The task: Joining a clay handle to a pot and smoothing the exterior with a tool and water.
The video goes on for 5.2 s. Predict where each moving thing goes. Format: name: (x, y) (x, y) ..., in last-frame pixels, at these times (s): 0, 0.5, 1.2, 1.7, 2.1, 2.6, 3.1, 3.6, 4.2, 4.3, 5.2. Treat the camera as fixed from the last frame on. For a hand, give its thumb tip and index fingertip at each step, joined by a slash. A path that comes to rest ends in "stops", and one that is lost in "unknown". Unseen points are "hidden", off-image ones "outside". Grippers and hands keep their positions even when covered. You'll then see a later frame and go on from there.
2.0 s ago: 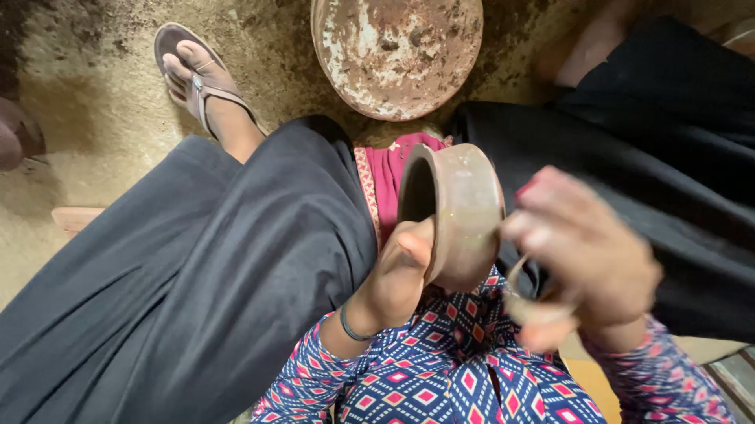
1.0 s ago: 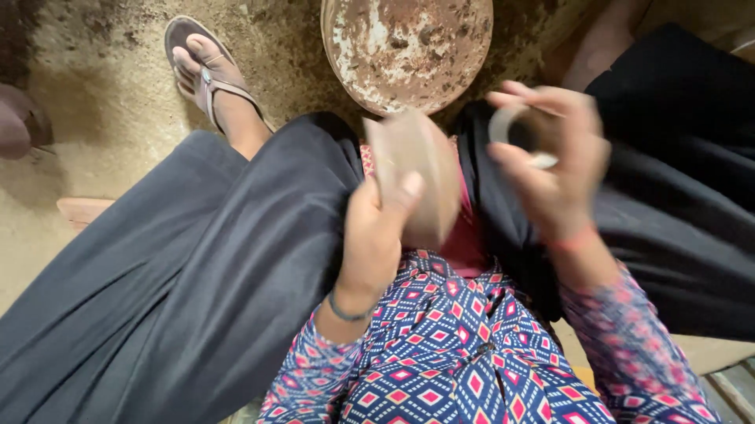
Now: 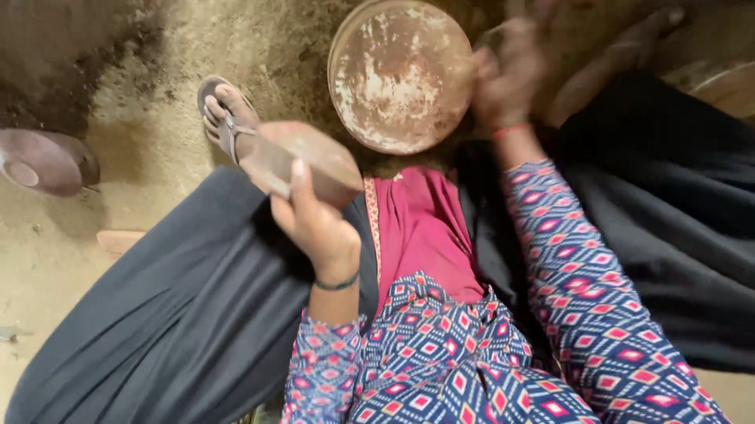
brown clay pot: (302, 165) (312, 147) (403, 80) (414, 79) (412, 82) (406, 81) (406, 89) (409, 99) (405, 93) (407, 90) (399, 104)
metal ring scraping tool: (501, 47) (540, 29) (471, 27) (457, 31) (409, 17) (446, 12) (429, 38) (447, 54) (466, 70) stops
left hand: (297, 167)/(286, 147) (301, 151)/(288, 135) (444, 112)/(440, 113) (449, 107)/(447, 103) (446, 109)/(445, 107) (449, 117)/(433, 78) (458, 113)/(452, 94) (445, 147)/(451, 130) (458, 113)/(431, 72) (457, 100)/(441, 75) (441, 149)/(438, 144)
right hand: (481, 46)/(491, 35) (531, 24)/(545, 7) (517, 14)/(440, 8) (488, 18)/(441, 6) outside/(382, 20) outside (445, 26)/(403, 14) (348, 125)/(345, 128) (502, 54)/(454, 36) (497, 60)/(454, 36) (335, 138)/(336, 133)

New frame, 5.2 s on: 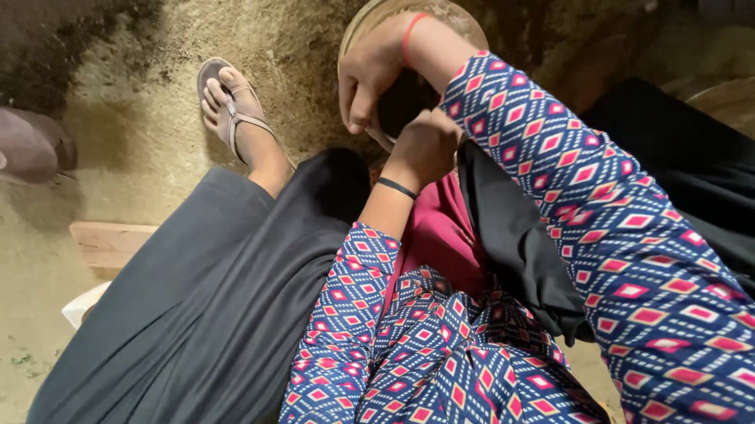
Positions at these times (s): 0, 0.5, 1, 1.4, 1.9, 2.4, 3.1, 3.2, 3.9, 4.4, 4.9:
brown clay pot: (408, 99) (417, 89) (420, 97) (424, 99) (420, 95) (424, 91) (424, 103) (425, 93) (420, 85) (425, 96) (427, 85)
metal ring scraping tool: (482, 68) (481, 71) (420, 45) (441, 61) (465, 80) (488, 97) (406, 42) (400, 34) (487, 121) (490, 50) (420, 49)
left hand: (447, 145)/(444, 140) (463, 109)/(453, 96) (447, 145)/(450, 138) (451, 139)/(455, 122) (454, 134)/(452, 128) (453, 131)/(456, 115) (386, 49)/(358, 11) (396, 51)/(367, 8) (391, 85)/(356, 49) (394, 73)/(375, 41) (395, 61)/(391, 20)
right hand: (352, 129)/(350, 124) (515, 62)/(472, 36) (426, 39)/(396, 37) (368, 90)/(358, 98) (382, 141)/(366, 136) (490, 106)/(483, 73) (401, 60)/(398, 9) (400, 66)/(387, 22) (466, 136)/(490, 90) (485, 64)/(487, 38) (426, 78)/(414, 13)

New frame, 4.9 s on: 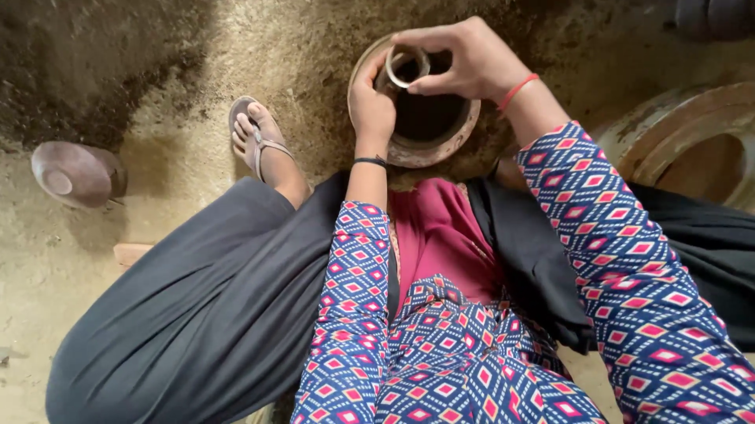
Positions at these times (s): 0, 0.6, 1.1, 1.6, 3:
brown clay pot: (422, 104) (424, 103) (424, 97) (430, 97) (430, 86)
metal ring scraping tool: (407, 66) (401, 65) (479, 98) (449, 181) outside
left hand: (393, 85)/(387, 52) (393, 82)/(385, 56) (396, 91)/(381, 64) (420, 78)/(401, 43) (472, 125)/(448, 97)
right hand: (414, 90)/(400, 37) (406, 87)/(399, 41) (467, 117)/(488, 80) (444, 198)/(451, 171) outside

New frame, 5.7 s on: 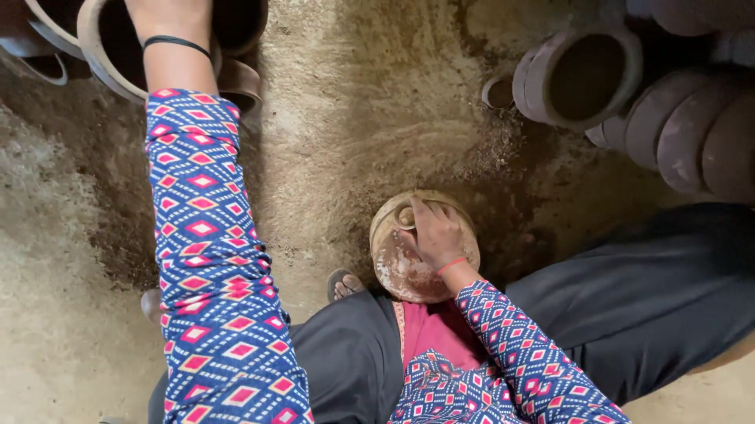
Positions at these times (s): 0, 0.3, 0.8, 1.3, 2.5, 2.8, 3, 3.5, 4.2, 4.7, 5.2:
metal ring scraping tool: (407, 217) (408, 217) (408, 221) (405, 218) (480, 301) (512, 335) (490, 322) (526, 420) (510, 356) outside (512, 371)
pinkish clay pot: hidden hidden hidden hidden (442, 293) (453, 340) (446, 352) (467, 398) (500, 414) outside (502, 423)
left hand: (297, 14)/(291, 8) (273, 53)/(269, 41) unknown
right hand: (399, 232)/(414, 196) (401, 236)/(415, 198) (401, 239)/(415, 200) (398, 239)/(414, 200) (533, 231)/(519, 222) (519, 348)/(515, 299) (500, 343)/(485, 301) outside/(509, 384) (520, 370)/(484, 334) outside/(526, 423) (530, 397)/(498, 355)

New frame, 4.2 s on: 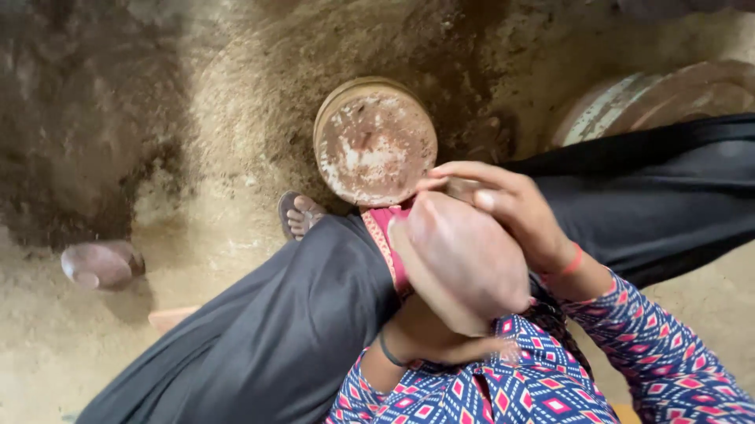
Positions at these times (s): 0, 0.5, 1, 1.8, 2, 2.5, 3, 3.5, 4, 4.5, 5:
metal ring scraping tool: (465, 191) (512, 282) (468, 206) (509, 319) (504, 316) (496, 319) (480, 180) (446, 288) (444, 281) (523, 274) (488, 284)
pinkish clay pot: (460, 259) (439, 271) (467, 278) (445, 259) (441, 262) (430, 255) (464, 251) (427, 254) (432, 243) (460, 240) (444, 241)
left hand: (476, 317)/(479, 234) (401, 324)/(446, 221) (520, 327)/(522, 271) (359, 273)/(429, 220) (403, 317)/(450, 245) (374, 290)/(434, 228) (478, 346)/(489, 308) (395, 290)/(448, 274) (412, 284)/(453, 278) (479, 318)/(472, 261) (470, 315)/(465, 255)
right hand: (476, 197)/(434, 179) (505, 300)/(486, 245) (492, 226)/(452, 196) (495, 319)/(497, 284) (492, 324)/(488, 282) (489, 332)/(484, 270) (493, 185)/(458, 162) (425, 295)/(435, 233) (419, 293)/(428, 231) (501, 289)/(497, 226) (467, 298)/(468, 229)

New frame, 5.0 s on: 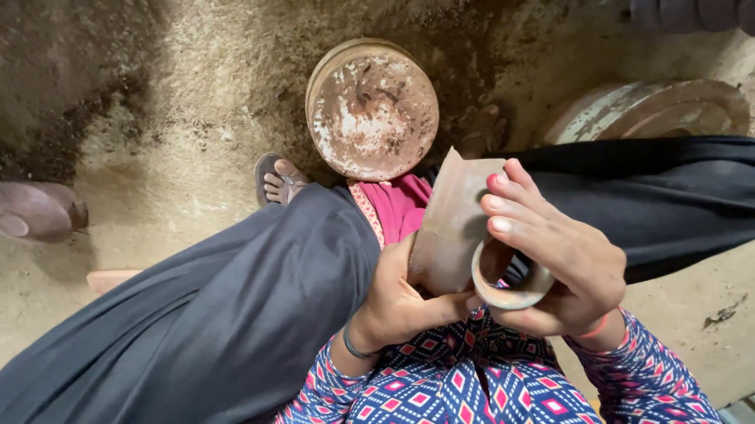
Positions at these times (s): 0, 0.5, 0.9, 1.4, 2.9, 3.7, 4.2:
metal ring scraping tool: (513, 272) (600, 264) (489, 214) (625, 267) (458, 267) (482, 260) (469, 249)
pinkish clay pot: (462, 224) (451, 220) (447, 224) (483, 230) (451, 223) (453, 224) (438, 205)
left hand: (476, 304)/(476, 242) (417, 287)/(434, 218) (424, 292)/(446, 245) (475, 295)/(448, 288) (419, 248)/(438, 256) (394, 253)/(468, 236) (385, 251)/(456, 202)
right hand: (484, 285)/(501, 211) (557, 274)/(579, 210) (467, 219)/(480, 168) (565, 227)/(555, 160) (425, 279)/(448, 215) (468, 280)/(479, 217) (469, 262)/(469, 203)

